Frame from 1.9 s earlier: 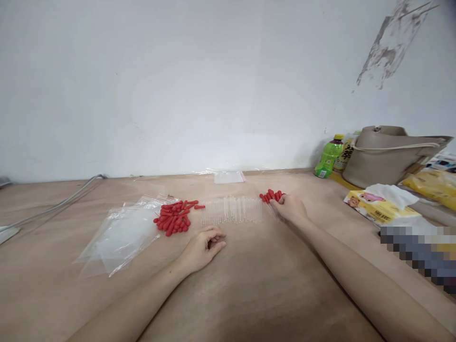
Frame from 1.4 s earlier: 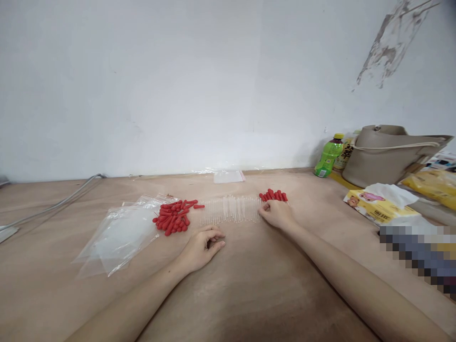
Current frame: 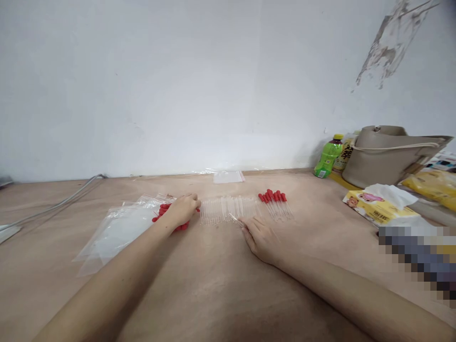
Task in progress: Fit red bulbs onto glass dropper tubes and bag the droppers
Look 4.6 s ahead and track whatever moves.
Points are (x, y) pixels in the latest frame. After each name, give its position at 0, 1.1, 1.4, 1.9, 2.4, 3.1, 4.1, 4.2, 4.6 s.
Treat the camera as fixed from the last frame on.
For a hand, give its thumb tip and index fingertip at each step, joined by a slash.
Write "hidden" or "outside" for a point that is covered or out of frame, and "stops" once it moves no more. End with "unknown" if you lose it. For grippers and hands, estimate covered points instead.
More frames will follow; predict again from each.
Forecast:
red rubber bulb: (197, 209) (215, 230) (217, 232) (219, 236) (218, 238) (217, 243) (221, 238) (222, 237) (261, 191)
clear glass dropper tube: (237, 220) (244, 222) (233, 229) (232, 236) (233, 238) (233, 240) (235, 237) (236, 236) (268, 202)
left hand: (195, 208)/(197, 212) (219, 233)/(220, 231) (220, 235)/(221, 234) (222, 239)/(223, 242) (224, 241)/(225, 242) (226, 246)/(229, 243) (221, 243)/(223, 237) (220, 242)/(222, 229) (221, 243)/(223, 240)
right hand: (246, 230)/(237, 224) (253, 226)/(246, 225) (243, 233)/(233, 230) (240, 238)/(232, 237) (241, 238)/(234, 238) (238, 241)/(234, 243) (241, 239)/(237, 240) (242, 238)/(238, 240) (267, 203)/(269, 210)

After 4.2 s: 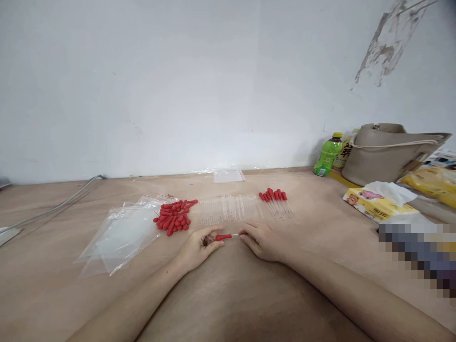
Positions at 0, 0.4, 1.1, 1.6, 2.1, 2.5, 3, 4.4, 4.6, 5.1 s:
red rubber bulb: (224, 237) (261, 189) (263, 194) hidden hidden hidden hidden hidden hidden hidden
clear glass dropper tube: (238, 235) (269, 201) hidden hidden hidden hidden hidden hidden hidden hidden
red rubber bulb: hidden hidden hidden hidden hidden (187, 221) (211, 223) (224, 241) (222, 237) (221, 235)
clear glass dropper tube: hidden hidden hidden (256, 209) (245, 217) (247, 221) (245, 222) (238, 239) (237, 236) (236, 234)
left hand: (222, 241)/(223, 228) (223, 242)/(224, 239) (223, 241)/(224, 239) (222, 242)/(225, 240) (190, 214)/(180, 209) (183, 212)/(177, 215) (208, 223)/(207, 225) (228, 242)/(231, 245) (227, 240)/(230, 241) (227, 239)/(229, 235)
right hand: (244, 237)/(240, 238) (268, 201)/(270, 209) (262, 202)/(268, 212) (260, 205)/(260, 208) (254, 227)/(247, 221) (253, 229)/(246, 224) (254, 226)/(247, 225) (244, 238)/(239, 240) (243, 236)/(239, 238) (246, 236)/(242, 238)

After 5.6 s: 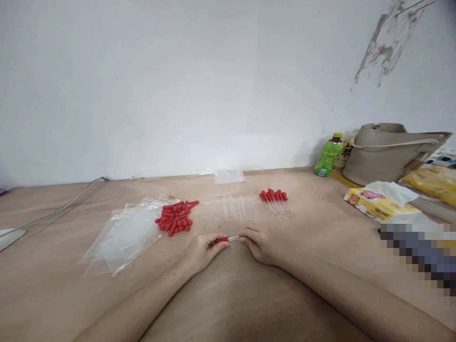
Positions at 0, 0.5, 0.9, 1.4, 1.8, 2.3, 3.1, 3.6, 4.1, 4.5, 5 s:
red rubber bulb: (222, 239) (221, 237) (261, 194) (264, 195) hidden hidden hidden hidden hidden hidden hidden
clear glass dropper tube: (236, 238) (236, 236) (268, 204) hidden hidden hidden hidden hidden hidden hidden hidden
red rubber bulb: hidden hidden hidden hidden hidden (187, 222) (219, 240) (220, 231) (223, 241) (223, 239) (223, 243)
clear glass dropper tube: hidden hidden hidden hidden (257, 209) (248, 218) (244, 226) (235, 232) (236, 239) (236, 238) (236, 242)
left hand: (227, 243)/(230, 240) (226, 241)/(230, 239) (223, 239)/(226, 236) (223, 240)/(226, 238) (224, 241)/(228, 239) (194, 223)/(191, 219) (217, 244)/(226, 235) (222, 233)/(225, 234) (225, 242)/(229, 245) (226, 242)/(229, 241) (228, 247)/(230, 244)
right hand: (243, 238)/(239, 240) (239, 238)/(239, 242) (267, 206)/(269, 215) (263, 205)/(269, 211) (261, 206)/(261, 208) (254, 222)/(256, 228) (251, 229)/(245, 227) (245, 237)/(238, 235) (245, 238)/(236, 240) (245, 239)/(237, 237) (243, 242)/(238, 245)

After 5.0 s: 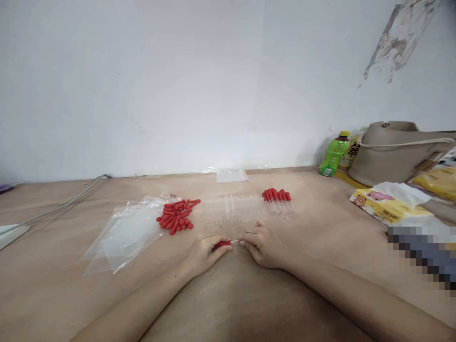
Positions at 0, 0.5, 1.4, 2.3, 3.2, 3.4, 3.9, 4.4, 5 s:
red rubber bulb: (224, 243) (222, 240) (225, 240) (267, 194) hidden hidden hidden hidden hidden
red rubber bulb: (196, 202) (196, 202) (196, 202) (196, 202) (196, 202) (197, 199) (220, 231) (219, 234) (222, 240)
clear glass dropper tube: hidden hidden hidden hidden (244, 233) (244, 231) (245, 230) (237, 233) (236, 239)
left hand: (230, 247)/(231, 244) (227, 243)/(230, 242) (226, 242)/(228, 236) (224, 241)/(226, 239) (197, 199)/(200, 198) (199, 201)/(199, 201) (219, 231)/(223, 231) (222, 234)/(222, 226) (226, 241)/(229, 243)
right hand: (244, 242)/(240, 245) (246, 239)/(242, 241) (244, 238)/(247, 244) (266, 206)/(270, 213) (251, 234)/(253, 238) (250, 235)/(249, 236) (253, 234)/(245, 232) (246, 238)/(240, 236) (245, 242)/(236, 240)

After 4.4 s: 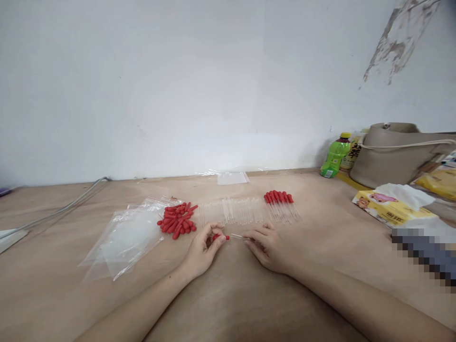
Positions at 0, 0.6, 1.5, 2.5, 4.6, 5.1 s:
red rubber bulb: (222, 237) (224, 243) (225, 240) (224, 249) (260, 199) (260, 199)
clear glass dropper tube: (240, 237) (239, 243) (240, 238) (239, 246) (263, 212) (263, 212)
left hand: (224, 237)/(224, 229) (228, 245)/(232, 247) (231, 245)/(233, 239) (232, 251)/(235, 250) (222, 240)/(221, 237) (194, 218)/(192, 219)
right hand: (249, 242)/(243, 239) (248, 245)/(239, 244) (251, 239)/(249, 242) (244, 245)/(248, 254) unknown

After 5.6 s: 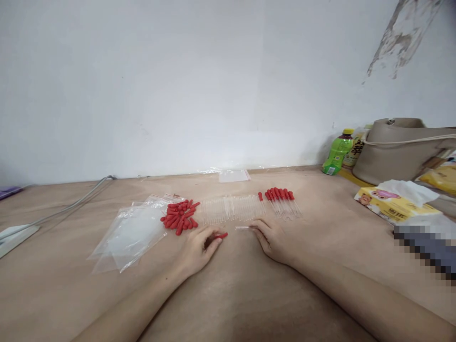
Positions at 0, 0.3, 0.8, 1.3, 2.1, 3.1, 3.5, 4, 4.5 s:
red rubber bulb: (221, 236) (220, 236) (225, 231) (228, 242) (225, 239) (224, 242) (241, 209) (266, 195) (265, 195)
clear glass dropper tube: (246, 228) (246, 228) (240, 232) (241, 240) (240, 236) (238, 241) (254, 217) (270, 205) hidden
left hand: (218, 237)/(222, 232) (225, 238)/(227, 236) (227, 233)/(229, 233) (231, 243)/(234, 247) (232, 242)/(233, 239) (231, 245)/(233, 243) (226, 241)/(228, 233) (227, 243)/(225, 240) (227, 243)/(229, 238)
right hand: (257, 230)/(248, 229) (255, 231)/(247, 229) (249, 236)/(240, 233) (249, 239)/(239, 238) (251, 236)/(246, 238) (243, 239)/(246, 248) (260, 220)/(260, 227) (268, 201)/(273, 206) (269, 205)/(274, 209)

